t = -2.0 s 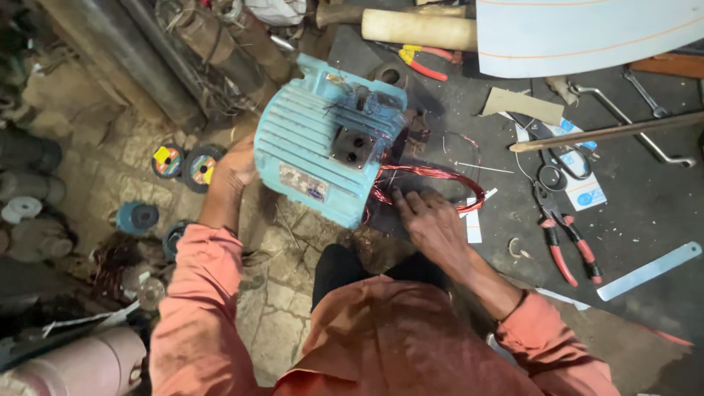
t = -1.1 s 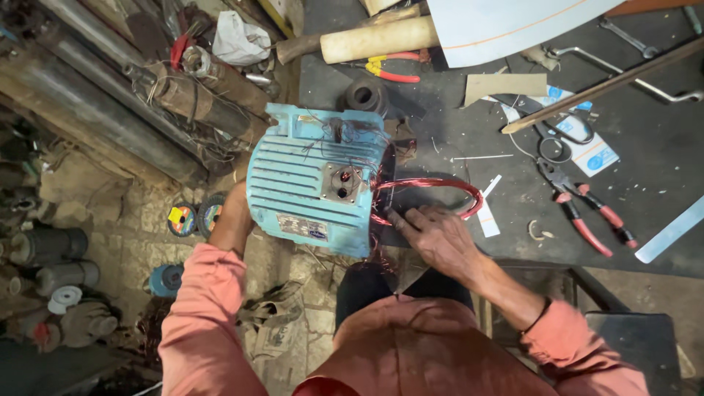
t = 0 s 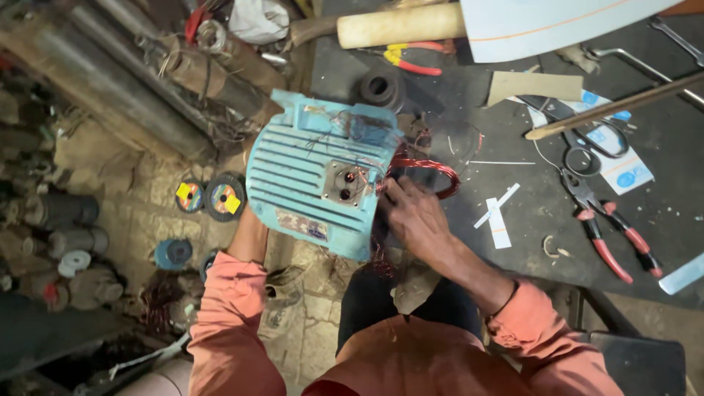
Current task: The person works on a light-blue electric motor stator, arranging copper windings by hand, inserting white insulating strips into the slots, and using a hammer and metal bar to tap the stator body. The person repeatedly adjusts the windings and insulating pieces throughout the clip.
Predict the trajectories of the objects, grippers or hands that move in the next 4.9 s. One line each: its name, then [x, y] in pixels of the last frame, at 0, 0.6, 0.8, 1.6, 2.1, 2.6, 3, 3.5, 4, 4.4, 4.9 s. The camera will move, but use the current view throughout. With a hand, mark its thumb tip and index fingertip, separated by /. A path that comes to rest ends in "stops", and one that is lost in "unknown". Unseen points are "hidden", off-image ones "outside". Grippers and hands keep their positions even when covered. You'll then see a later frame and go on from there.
light-blue motor stator: [322, 176] [320, 179] [320, 176] [328, 170] [329, 167] [336, 165] [343, 172] [330, 166] [336, 171] [335, 159] [330, 169]
copper wire coil: [424, 176] [424, 186] [424, 185] [426, 179] [415, 178] [408, 179] [417, 182] [403, 178] [403, 181] [404, 171] [400, 175]
left hand: [286, 144]/[295, 136] [282, 147]/[290, 139] [282, 148]/[290, 139] [279, 154]/[286, 145] [279, 159]/[287, 151] [290, 162]/[298, 154] [283, 170]/[291, 161] [284, 154]/[292, 146] [285, 158]/[293, 151] [283, 153]/[290, 147] [281, 148]/[289, 141]
right hand: [389, 212]/[381, 196] [389, 221]/[385, 211] [388, 220]/[381, 209] [407, 210]/[412, 199] [396, 203]/[398, 192] [402, 186]/[407, 184] [408, 194]/[413, 180] [392, 195]/[397, 195] [392, 197]/[397, 201] [394, 193]/[392, 184] [395, 198]/[394, 192]

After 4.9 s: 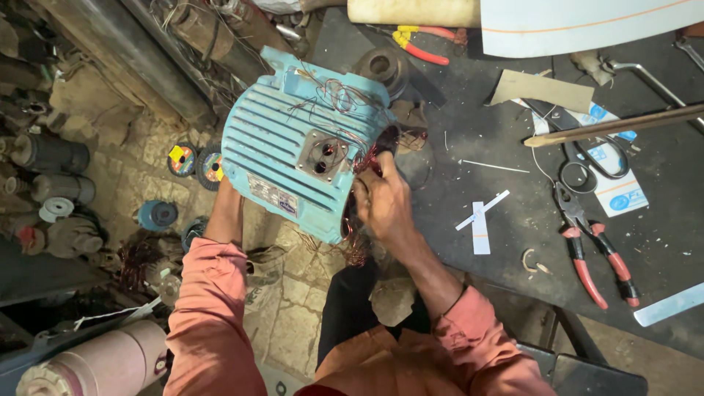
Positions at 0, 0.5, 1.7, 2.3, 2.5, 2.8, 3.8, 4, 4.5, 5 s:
light-blue motor stator: [304, 147] [304, 142] [353, 147] [354, 148] [353, 147] [358, 148] [345, 130] [347, 142] [367, 128] [386, 133]
copper wire coil: [367, 163] [369, 158] [279, 124] [284, 127] [284, 123] [294, 126] [286, 121] [290, 135] [307, 133] [325, 132]
left hand: [261, 119]/[270, 114] [262, 128]/[272, 122] [275, 128]/[280, 117] [278, 133]/[286, 124] [281, 129]/[285, 117] [289, 135]/[292, 121] [276, 118]/[290, 114] [286, 133]/[291, 124] [303, 143]/[309, 130] [323, 139]/[326, 135]
right hand: [359, 185]/[358, 179] [361, 179]/[362, 181] [395, 189]/[417, 175] [396, 184]/[417, 170] [394, 185]/[415, 172] [392, 182]/[412, 169] [388, 170]/[404, 159] [388, 150]/[403, 139] [399, 142]/[408, 131] [417, 146]/[425, 136]

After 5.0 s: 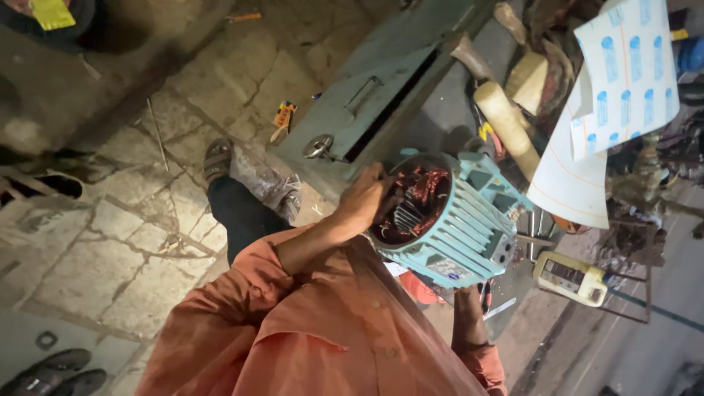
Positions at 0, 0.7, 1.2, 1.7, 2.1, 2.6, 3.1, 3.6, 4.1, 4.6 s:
light-blue motor stator: [449, 220] [437, 209] [437, 203] [435, 203] [430, 205] [432, 204] [431, 206] [433, 209] [432, 209] [426, 207]
copper wire coil: [399, 185] [387, 173] [385, 174] stops
long wooden stick: [535, 241] [508, 221] hidden hidden hidden hidden hidden hidden hidden hidden
left hand: [395, 191]/[397, 187] [378, 160]/[376, 166] [388, 184]/[376, 173] [388, 185]/[384, 172] [386, 187]/[379, 170] [385, 186]/[378, 170] [379, 186]/[380, 167] [376, 195]/[378, 178] [377, 195]/[384, 170] [379, 188]/[380, 162]
right hand: [451, 234]/[455, 226] [505, 230]/[511, 227] [491, 266]/[493, 265] [467, 260]/[467, 251] [467, 260]/[465, 250] [478, 270]/[483, 267] [499, 286]/[501, 289] [477, 287]/[474, 280] [473, 274]/[473, 276] [482, 269]/[479, 261]

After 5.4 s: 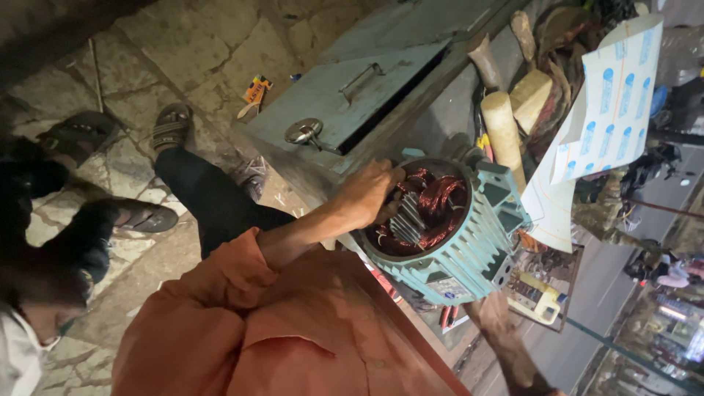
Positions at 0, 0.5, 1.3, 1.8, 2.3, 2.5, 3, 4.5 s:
light-blue motor stator: [442, 229] [442, 229] [436, 222] [438, 226] [436, 224] [424, 223] [418, 216] [415, 223]
copper wire coil: [401, 187] [402, 187] [401, 180] [403, 183] [409, 185] [397, 192] hidden [488, 326]
long wooden stick: hidden hidden hidden hidden hidden [448, 215] [424, 218] [424, 218]
left hand: [392, 206]/[397, 176] [389, 204]/[393, 186] [388, 182]/[396, 176] [390, 195]/[399, 178] [388, 184]/[391, 177] [371, 181]/[379, 159] [376, 181]/[378, 170] [369, 155]/[375, 144]
right hand: [461, 286]/[465, 277] [468, 284]/[462, 269] [456, 280]/[454, 272] [458, 284]/[451, 264] [461, 278]/[464, 275] [470, 251]/[475, 249] [404, 292]/[411, 278] [435, 291]/[442, 287]

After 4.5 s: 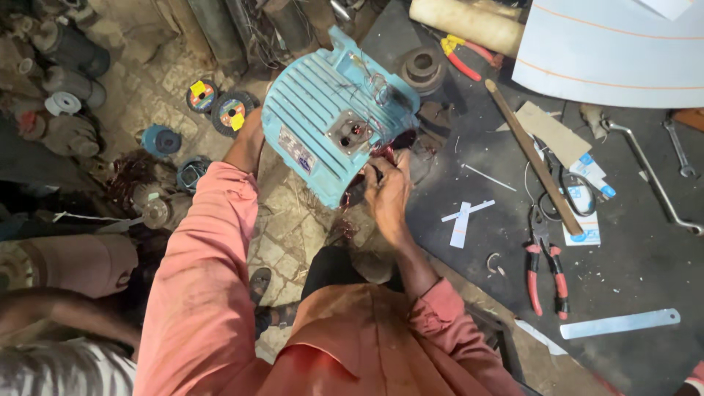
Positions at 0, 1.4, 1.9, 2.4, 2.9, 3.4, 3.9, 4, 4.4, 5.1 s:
light-blue motor stator: [337, 121] [339, 103] [336, 107] stops
long wooden stick: [533, 157] [528, 147] [422, 201] [430, 210] [429, 213] [430, 192] [437, 192] [439, 191] [433, 185] [435, 197]
left hand: [281, 97]/[293, 90] [274, 88]/[286, 80] [272, 88]/[284, 81] [268, 87]/[280, 80] stops
right hand: [369, 169]/[372, 161] [520, 156]/[528, 140] [442, 224]/[408, 184] [390, 198]/[373, 157] [413, 217]/[392, 176] [404, 184]/[382, 153] [410, 204]/[397, 180] [418, 201]/[396, 168] [404, 189]/[383, 154] [419, 197]/[385, 161]

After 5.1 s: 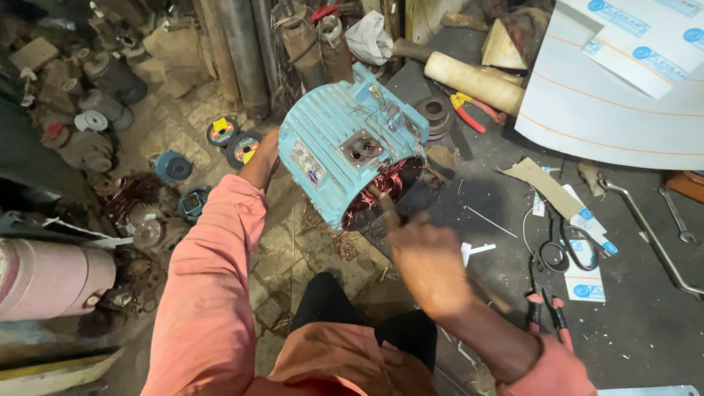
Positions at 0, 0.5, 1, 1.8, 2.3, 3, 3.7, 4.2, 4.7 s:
long wooden stick: [438, 249] [434, 256] [422, 221] [424, 234] [421, 248] [417, 242] [489, 228] [496, 240] [496, 240]
right hand: [417, 232]/[389, 194] [421, 249]/[397, 205] [382, 204]/[380, 189] [388, 219]/[388, 209] [399, 230]/[382, 189] [396, 229]/[380, 190] [488, 241]/[487, 201] [364, 185]/[369, 185] [373, 192]/[371, 190]

